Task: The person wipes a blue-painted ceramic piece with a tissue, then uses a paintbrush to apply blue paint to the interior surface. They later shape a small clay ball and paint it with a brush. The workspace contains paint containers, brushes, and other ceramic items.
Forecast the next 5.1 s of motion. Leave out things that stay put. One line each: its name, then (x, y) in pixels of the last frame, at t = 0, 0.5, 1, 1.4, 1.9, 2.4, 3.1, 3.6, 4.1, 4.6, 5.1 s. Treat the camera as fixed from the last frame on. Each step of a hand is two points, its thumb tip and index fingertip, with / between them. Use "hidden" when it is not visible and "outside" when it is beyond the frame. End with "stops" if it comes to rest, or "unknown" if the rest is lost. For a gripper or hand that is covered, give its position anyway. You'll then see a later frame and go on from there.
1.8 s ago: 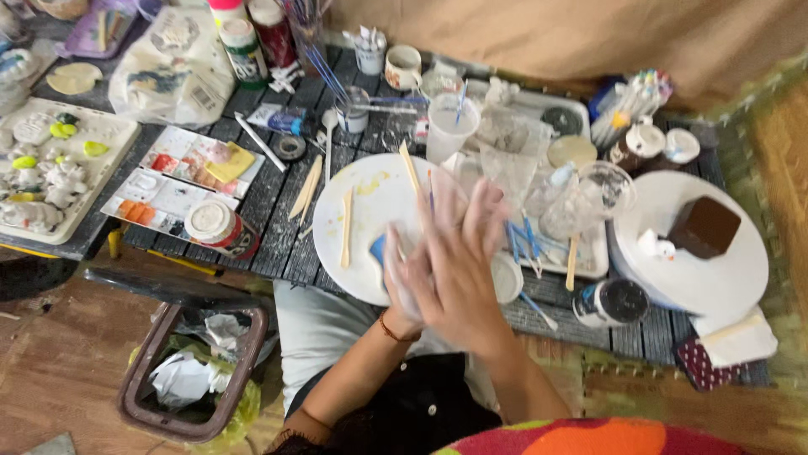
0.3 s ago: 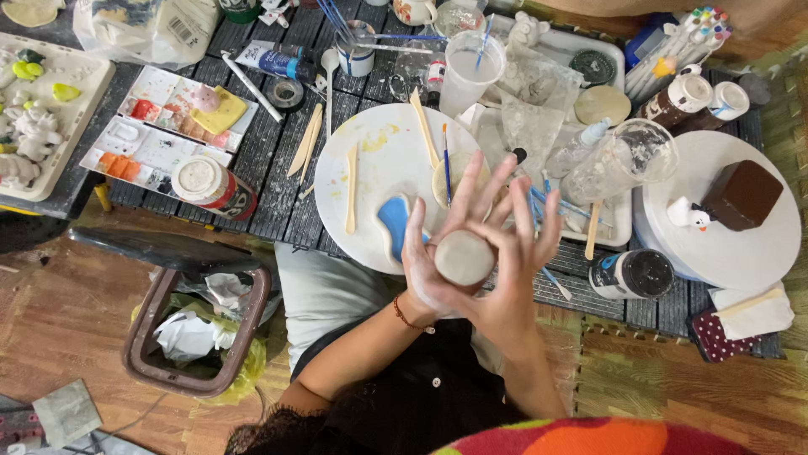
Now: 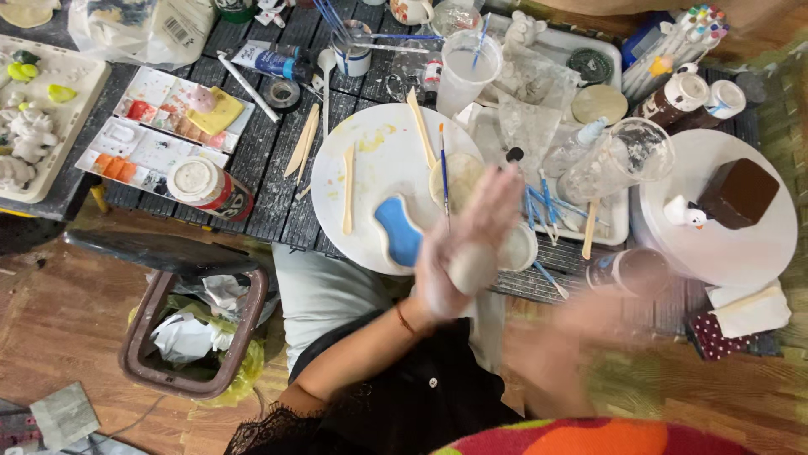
gray clay ball: (471, 267) (471, 269) (479, 294) (491, 280) (461, 279) (455, 289) (500, 274) (405, 271) (360, 280) (343, 279) (361, 284)
left hand: (440, 218)/(487, 177) (446, 214)/(504, 189) (442, 213)/(523, 218) (430, 218)/(506, 200) (430, 202)/(507, 191) (428, 225)/(486, 185) (491, 284)/(508, 256) (420, 281)/(423, 256) (378, 284)/(362, 266) (351, 279)/(339, 261) (387, 284)/(362, 267)
right hand: (433, 258)/(456, 191) (505, 247)/(503, 196) (473, 318)/(470, 240) (447, 309)/(492, 249) (442, 309)/(470, 240) (419, 309)/(465, 247) (463, 291)/(526, 239) (518, 286)/(537, 257) (569, 238)/(575, 230) (387, 274)/(427, 215) (420, 269)/(455, 223)

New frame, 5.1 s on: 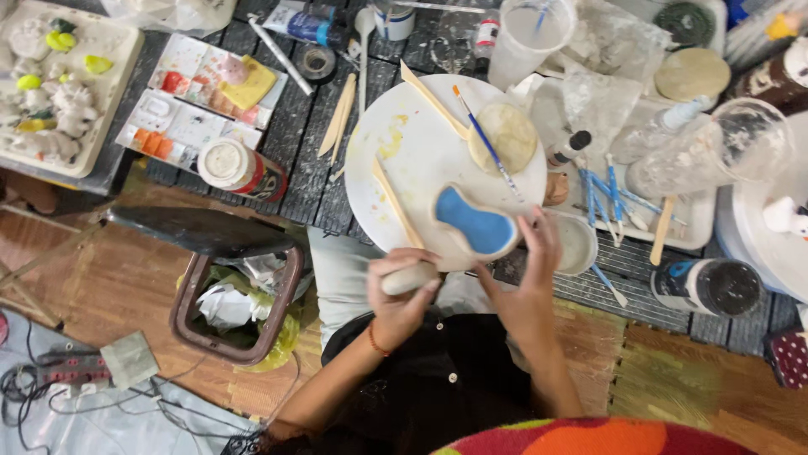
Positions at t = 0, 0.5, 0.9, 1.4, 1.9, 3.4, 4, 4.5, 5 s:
gray clay ball: (408, 278) (446, 256) (480, 269) (528, 278) (531, 269) stops
blue sculpting tool with white shell-shaped tip: hidden hidden hidden (605, 229) (605, 229) (603, 250) (624, 288) (608, 286) (616, 283)
left hand: (437, 278)/(410, 260) (476, 262)/(453, 237) (508, 277)/(491, 253) (546, 291)/(544, 260) (548, 281)/(546, 251) stops
right hand: (473, 264)/(522, 218) (475, 283)/(499, 248) (520, 286)/(538, 260) (650, 254)/(657, 246) (616, 245)/(623, 235) (607, 260)/(620, 254) (613, 316)/(634, 325) (609, 311)/(624, 303) (613, 304)/(626, 289)

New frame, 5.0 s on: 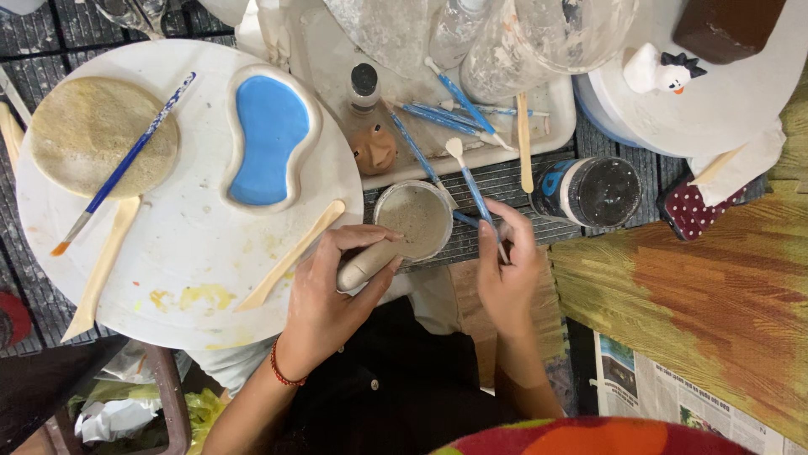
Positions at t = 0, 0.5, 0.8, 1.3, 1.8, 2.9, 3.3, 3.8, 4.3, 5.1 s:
gray clay ball: (369, 263) (371, 269) (369, 262) (365, 276) (374, 277) (374, 278) (346, 255) (312, 247) (334, 247) (357, 260)
blue sculpting tool with white shell-shaped tip: (477, 198) (504, 216) (498, 214) (525, 277) (489, 293) (519, 270) (552, 218) outside (451, 116) (486, 248)
left hand: (398, 264)/(373, 237) (400, 267)/(377, 237) (396, 263)/(381, 230) (399, 277)/(392, 242) (391, 282)/(398, 248) (391, 278)/(391, 249) (379, 249)/(355, 211) (352, 238)/(314, 216) (364, 240)/(330, 220) (390, 255)/(364, 233)
right hand: (480, 227)/(487, 204) (521, 235)/(512, 228) (523, 239)/(509, 230) (537, 293)/(531, 272) (465, 287)/(500, 271) (508, 253)/(523, 244) (579, 220)/(568, 215) outside outside (489, 250)/(483, 238)

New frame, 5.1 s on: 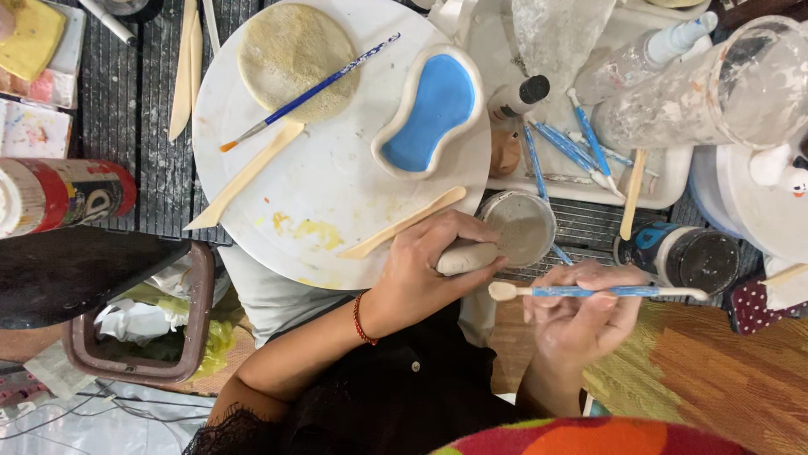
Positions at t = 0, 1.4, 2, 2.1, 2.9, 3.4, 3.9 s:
gray clay ball: (466, 258) (471, 269) (474, 276) (474, 276) (482, 271) stops
blue sculpting tool with white shell-shaped tip: (596, 292) (595, 304) (601, 320) (584, 325) (609, 325) (609, 320) (605, 343)
left hand: (497, 265)/(485, 237) (484, 280)/(489, 251) (481, 284)/(490, 258) (483, 286)/(491, 258) (500, 285)/(494, 254) (502, 285)/(501, 254) (497, 288)/(505, 258)
right hand: (607, 295)/(592, 282) (596, 291)/(589, 286) (621, 318)/(610, 299) (599, 326)/(587, 303) (626, 332)/(621, 311) (617, 322)/(606, 303) (575, 340)/(590, 327)

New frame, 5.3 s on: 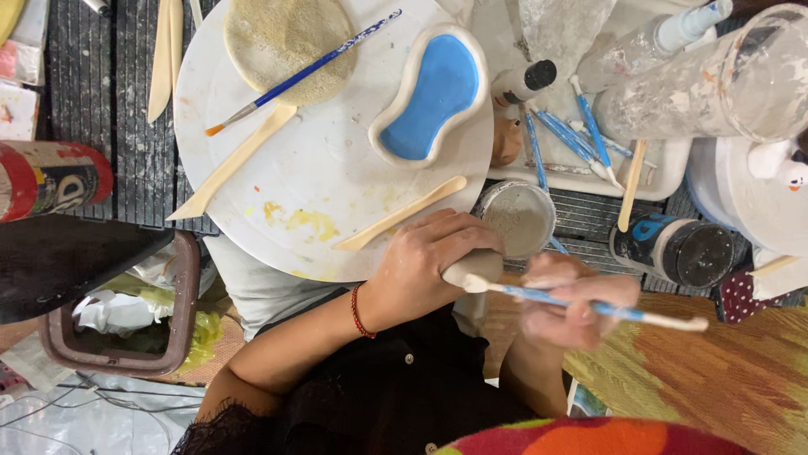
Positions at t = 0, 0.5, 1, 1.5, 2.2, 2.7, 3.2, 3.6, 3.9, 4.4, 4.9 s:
gray clay ball: (472, 268) (470, 269) (470, 266) (466, 267) (467, 267) (466, 271) (468, 270) (464, 243) (470, 241) stops
blue sculpting tool with white shell-shaped tip: (581, 303) (612, 301) (576, 304) (604, 297) (580, 290) (575, 295) (609, 294) (596, 270) (597, 271) (595, 274) (614, 285)
left hand: (483, 275)/(494, 251) (487, 277)/(492, 250) (488, 283)/(493, 253) (484, 277)/(489, 249) (481, 271)/(495, 245) (483, 272)/(492, 247) (486, 274)/(495, 248) (484, 263)/(477, 224) (488, 272)/(492, 232) (484, 271)/(488, 240) (482, 270)/(487, 239)
right hand: (587, 293)/(582, 288) (627, 314)/(601, 290) (607, 316)/(582, 291) (623, 300)/(606, 284) (587, 286)/(564, 279) (596, 296)/(566, 278) (631, 295)/(590, 283) (627, 269)/(597, 268) (628, 272)/(598, 266) (584, 259)/(588, 256) (619, 274)/(612, 271)

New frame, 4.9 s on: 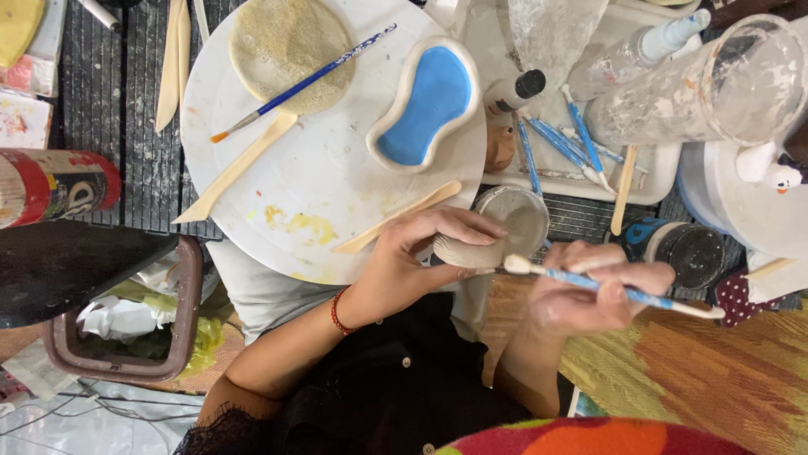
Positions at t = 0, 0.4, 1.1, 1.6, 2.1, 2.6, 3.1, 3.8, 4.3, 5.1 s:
blue sculpting tool with white shell-shaped tip: (611, 289) (618, 296) (615, 306) (589, 288) (600, 275) (622, 280) (582, 272) (596, 257) (600, 259) (613, 291)
right hand: (616, 278)/(609, 275) (617, 284)/(617, 291) (622, 295)/(617, 288) (593, 276)/(578, 276) (597, 266)/(588, 258) (612, 268)/(614, 265) (576, 260)/(574, 264) (607, 259)/(598, 253) (595, 257)/(601, 252) (615, 275)/(611, 274)

